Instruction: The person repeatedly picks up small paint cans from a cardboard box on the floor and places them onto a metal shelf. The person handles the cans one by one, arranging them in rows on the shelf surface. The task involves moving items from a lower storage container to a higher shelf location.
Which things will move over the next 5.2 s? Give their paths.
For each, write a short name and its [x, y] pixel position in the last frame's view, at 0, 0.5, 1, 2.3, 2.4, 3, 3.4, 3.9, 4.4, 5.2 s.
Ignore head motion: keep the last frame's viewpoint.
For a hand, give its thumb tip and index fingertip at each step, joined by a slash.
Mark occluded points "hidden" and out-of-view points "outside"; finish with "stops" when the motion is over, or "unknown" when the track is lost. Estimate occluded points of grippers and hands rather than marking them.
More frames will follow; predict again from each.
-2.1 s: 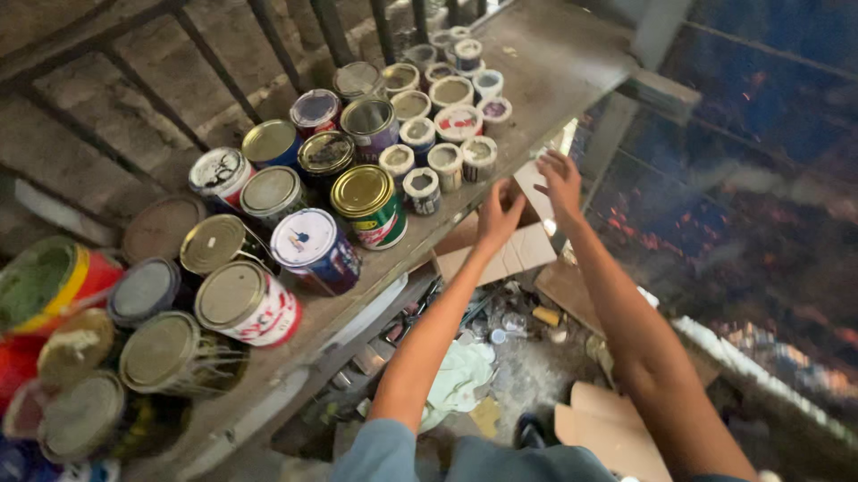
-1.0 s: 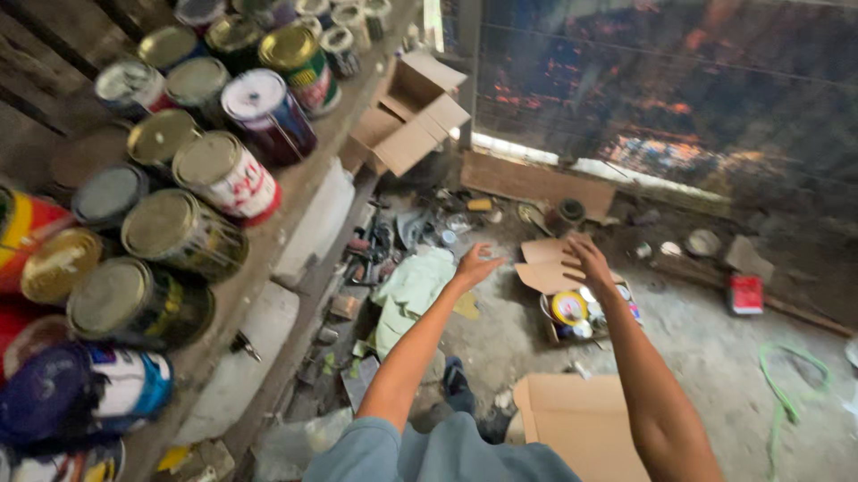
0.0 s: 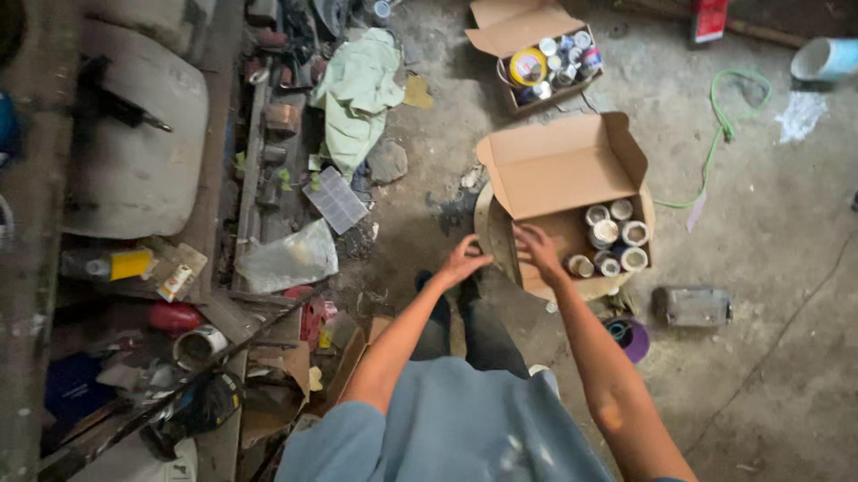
tall light-blue and purple paint can stack: [603, 234] [603, 234] [607, 255] [599, 247] [599, 248] [598, 261] [596, 259] [568, 263] [424, 179] outside
left hand: [493, 257]/[479, 234] [538, 290]/[519, 267] [611, 271]/[576, 237] [591, 236]/[591, 236] [594, 235]/[593, 238] [599, 240]/[600, 245] [585, 236]/[590, 242] [540, 247]/[572, 261] [390, 159]/[426, 151] outside
right hand: [518, 231]/[522, 225] [581, 265]/[584, 253] [606, 269]/[615, 247] [597, 264]/[598, 234] [597, 267]/[598, 237] [598, 276]/[599, 242] [595, 273]/[607, 233] [561, 275]/[567, 239] [421, 198]/[425, 151] outside

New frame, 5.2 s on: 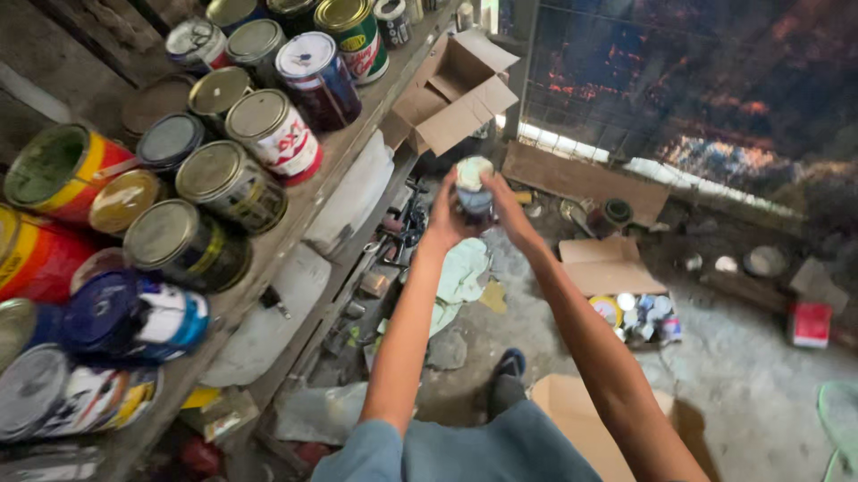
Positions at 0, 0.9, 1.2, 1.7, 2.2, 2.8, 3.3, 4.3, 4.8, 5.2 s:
tall light-blue and purple paint can stack: [473, 189] outside outside outside outside outside outside outside outside outside
left hand: [450, 180]/[478, 187] outside outside outside outside outside outside outside outside outside
right hand: [488, 179]/[477, 178] outside outside outside outside outside outside outside outside outside

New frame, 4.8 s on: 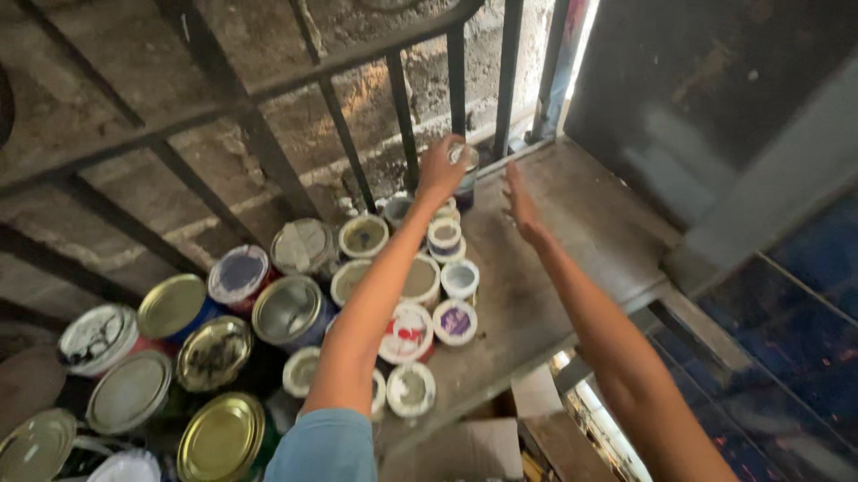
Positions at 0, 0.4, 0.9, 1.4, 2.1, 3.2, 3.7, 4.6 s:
tall light-blue and purple paint can stack: [463, 175] [454, 194] [450, 170] [432, 164] stops
left hand: [466, 146]/[459, 136] [464, 189]/[468, 162] [458, 167]/[451, 140] [581, 240]/[568, 205] outside outside outside outside
right hand: [515, 171]/[513, 165] [477, 230]/[491, 207] [524, 223]/[530, 213] [578, 255]/[587, 237] outside outside outside outside

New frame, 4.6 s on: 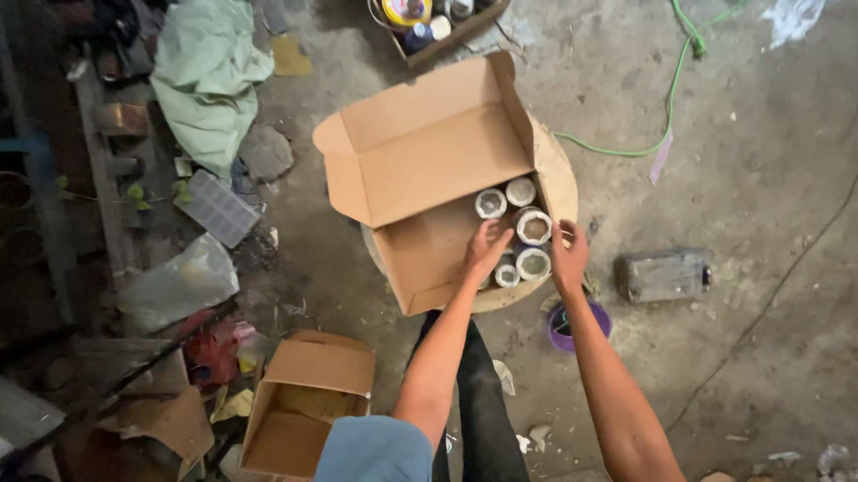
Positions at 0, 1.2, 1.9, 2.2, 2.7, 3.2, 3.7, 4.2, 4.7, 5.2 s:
small can with white rim and brown lid: [534, 228] [560, 265] [549, 326] [418, 345] [61, 345] outside hidden hidden hidden hidden
left hand: [510, 233]/[496, 220] [563, 248]/[530, 237] [531, 280]/[527, 271] [396, 303]/[399, 282] [78, 300]/[100, 259] outside unknown
right hand: [555, 231]/[560, 226] [562, 264]/[567, 260] [537, 259]/[519, 252] [428, 274]/[407, 265] [127, 255]/[122, 255] outside unknown

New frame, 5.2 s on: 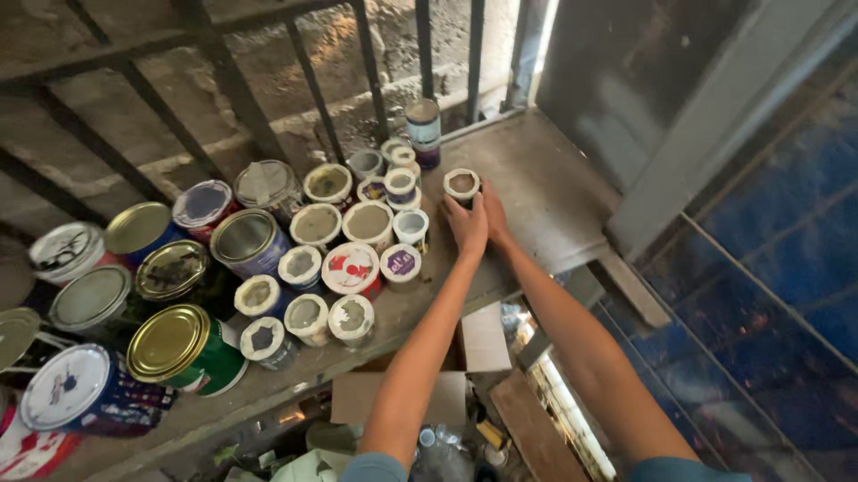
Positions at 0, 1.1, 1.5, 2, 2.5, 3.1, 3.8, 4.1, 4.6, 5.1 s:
small can with white rim and brown lid: [461, 187] [437, 165] [437, 165] [437, 165] [437, 165] hidden hidden hidden hidden hidden
left hand: [478, 190]/[442, 187] [483, 173]/[434, 182] [516, 234]/[504, 214] [478, 410]/[488, 376] outside/[418, 443] outside outside outside outside outside
right hand: [463, 201]/[475, 177] [456, 196]/[461, 165] [533, 223]/[533, 206] [523, 435]/[539, 415] outside outside outside outside outside outside

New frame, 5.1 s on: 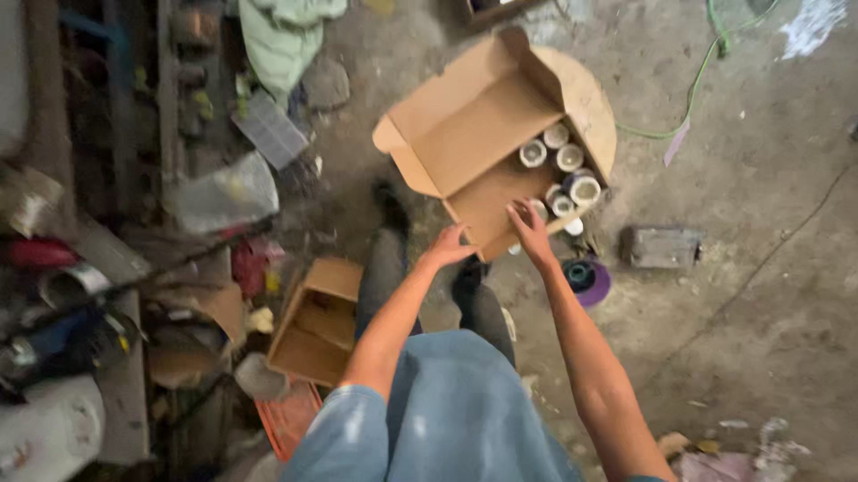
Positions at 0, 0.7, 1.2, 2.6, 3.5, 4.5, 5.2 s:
small can with white rim and gray lid: [534, 154] [534, 154] [534, 154] [541, 211] [134, 112] hidden hidden
left hand: [479, 246]/[472, 221] [464, 209]/[448, 192] [515, 174]/[506, 154] [507, 222]/[484, 214] [181, 55]/[210, 40] unknown
right hand: [510, 209]/[513, 199] [530, 183]/[536, 173] [530, 171]/[545, 168] [535, 212]/[530, 205] [244, 22]/[250, 65] unknown

